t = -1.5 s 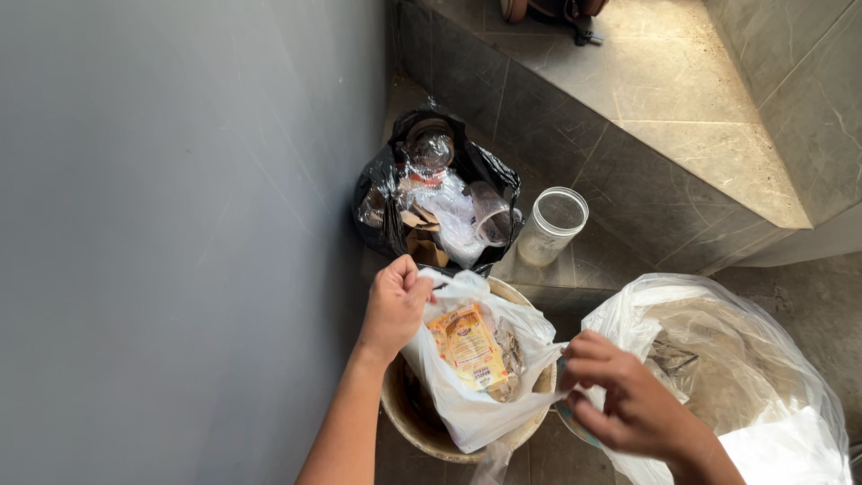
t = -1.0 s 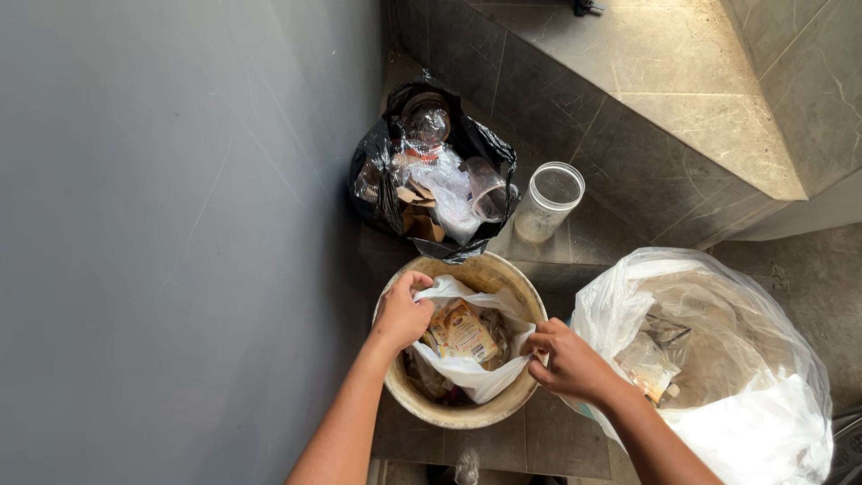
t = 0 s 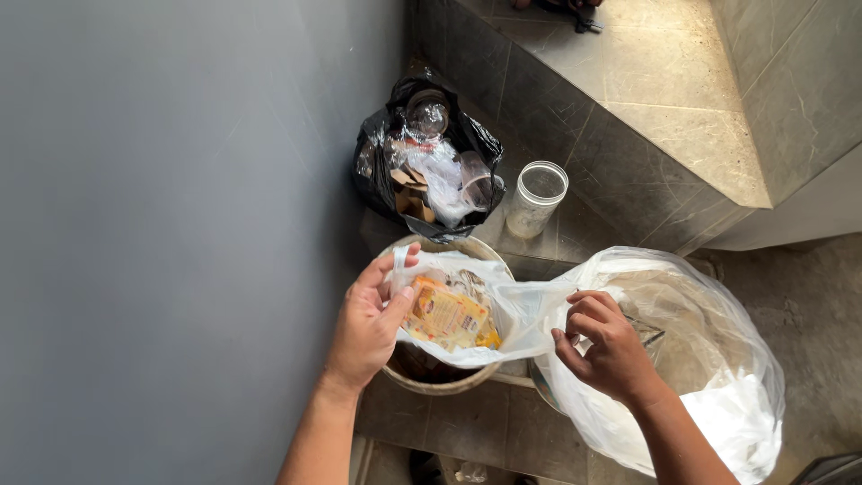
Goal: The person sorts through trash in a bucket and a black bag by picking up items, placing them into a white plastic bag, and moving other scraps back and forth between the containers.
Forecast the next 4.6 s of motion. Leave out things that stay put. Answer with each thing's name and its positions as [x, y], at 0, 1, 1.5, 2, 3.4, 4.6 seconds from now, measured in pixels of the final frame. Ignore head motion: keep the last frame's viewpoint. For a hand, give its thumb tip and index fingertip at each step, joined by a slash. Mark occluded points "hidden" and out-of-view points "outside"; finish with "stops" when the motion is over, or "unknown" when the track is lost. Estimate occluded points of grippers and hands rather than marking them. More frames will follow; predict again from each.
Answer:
small white plastic carrier bag: [469, 313] [481, 348] [442, 304] [421, 317] [448, 315] [447, 318]
orange food packet: [446, 314] [438, 308] [446, 278] [467, 271] [637, 378] [637, 378]
left hand: [410, 287]/[416, 260] [443, 235]/[462, 189] [394, 234]/[413, 208] [367, 265]/[382, 235] [400, 305]/[416, 286] [390, 323]/[402, 302]
right hand: [556, 336]/[576, 344] [470, 352]/[472, 312] [466, 291]/[480, 282] [486, 277]/[492, 278] [452, 345]/[443, 281] [603, 331]/[611, 314]

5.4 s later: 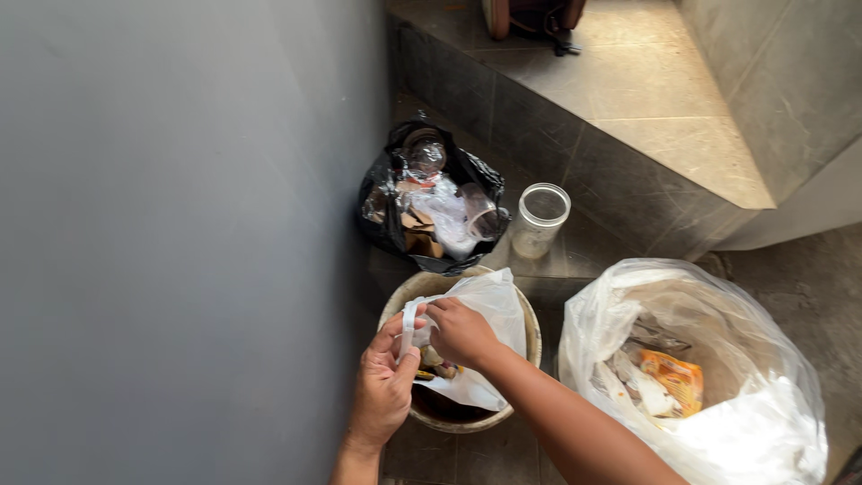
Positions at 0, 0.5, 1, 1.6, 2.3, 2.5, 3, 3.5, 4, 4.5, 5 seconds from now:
small white plastic carrier bag: [471, 339] [456, 338] [458, 345] [458, 348] [470, 347] [478, 346] [492, 350] [487, 348] [456, 341] stops
crumpled white plastic wad: hidden [427, 336] [453, 333] [488, 313] [584, 299] [586, 331] [648, 347] [651, 356] stops
left hand: [417, 350]/[425, 324] [398, 344]/[405, 316] [409, 344]/[413, 314] [423, 345]/[421, 309] [417, 355]/[416, 313] [431, 362]/[435, 321] [439, 360]/[438, 315] [428, 365]/[430, 324] [421, 386]/[426, 334] [436, 399]/[440, 356] [439, 395]/[446, 352]
right hand: [435, 331]/[428, 320] [448, 333]/[440, 316] [478, 331]/[471, 311] [511, 317]/[496, 315] [624, 316]/[592, 299] [632, 341]/[605, 319] [682, 371]/[657, 354] [677, 345]/[689, 323] [486, 347]/[459, 327] [501, 362]/[480, 333] [479, 346]/[484, 333]

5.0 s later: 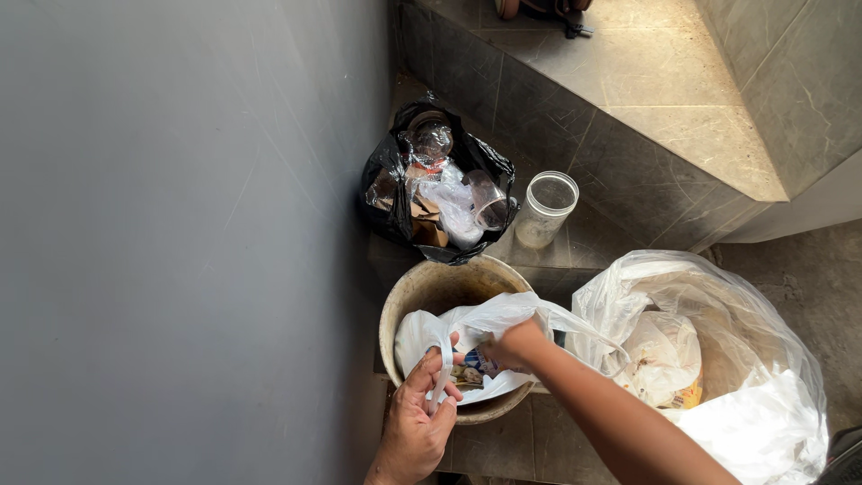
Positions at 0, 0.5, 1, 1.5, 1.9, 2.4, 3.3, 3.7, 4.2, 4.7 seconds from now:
small white plastic carrier bag: [469, 348] [479, 348] [491, 359] [494, 348] [485, 354] [486, 351] [481, 353] [477, 349] [480, 342] [483, 333]
white Cetaphil tube with blue cap: hidden hidden [500, 327] [475, 353] [450, 356] [457, 353] [493, 318] [493, 288] [471, 167] [468, 179]
yellow sachet with clear plastic: [489, 344] [502, 350] [518, 356] [498, 373] [601, 319] [670, 366] hidden hidden hidden hidden
left hand: [453, 400]/[461, 355] [427, 380]/[430, 329] [435, 375]/[430, 318] [467, 356]/[439, 289] [437, 348]/[393, 298] [437, 345]/[393, 300] [447, 310]/[399, 284] [437, 314]/[395, 290] [430, 358]/[415, 316] [433, 354]/[422, 319]
right hand: [487, 346]/[491, 333] [494, 323]/[483, 315] [515, 336]/[506, 329] [477, 364]/[462, 340] [617, 315]/[610, 296] [634, 368]/[628, 339] [563, 330]/[559, 294] [516, 327]/[503, 296] [481, 188]/[478, 160] [473, 186]/[468, 148]

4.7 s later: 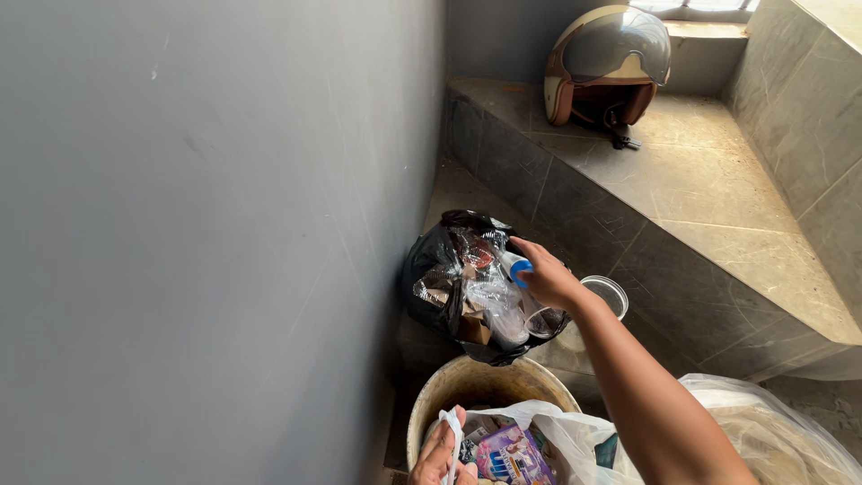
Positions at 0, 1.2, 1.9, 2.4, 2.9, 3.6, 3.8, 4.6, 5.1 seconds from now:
small white plastic carrier bag: [525, 445] [524, 476] [513, 468] outside outside outside [521, 483] [553, 480] outside
bunch of purple and yellow wrappers: [513, 458] [490, 462] [462, 459] [514, 473] outside outside outside outside outside
left hand: [467, 464]/[457, 418] outside/[462, 458] outside/[440, 451] outside/[445, 433] outside/[464, 423] outside/[425, 422] [443, 481]/[424, 418] outside/[474, 440] outside
right hand: [520, 275]/[517, 235] [488, 460]/[483, 451] [473, 468]/[454, 450] [508, 456]/[514, 452] outside/[575, 478] outside outside outside outside

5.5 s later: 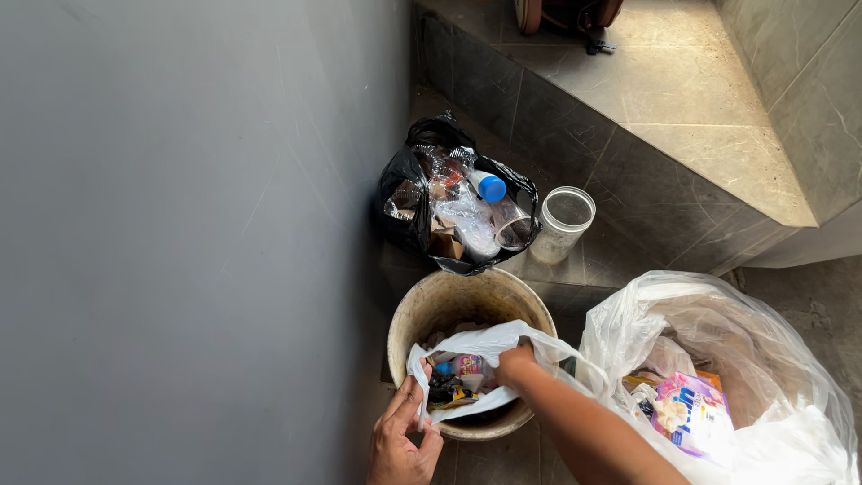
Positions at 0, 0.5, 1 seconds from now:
small clear bottle with pink label: [471, 366] [514, 363] [480, 258]
left hand: [429, 427]/[425, 362] [419, 406]/[407, 345] [440, 389]/[432, 358]
right hand: [496, 384]/[505, 369] [548, 384]/[537, 342] [500, 285]/[504, 247]

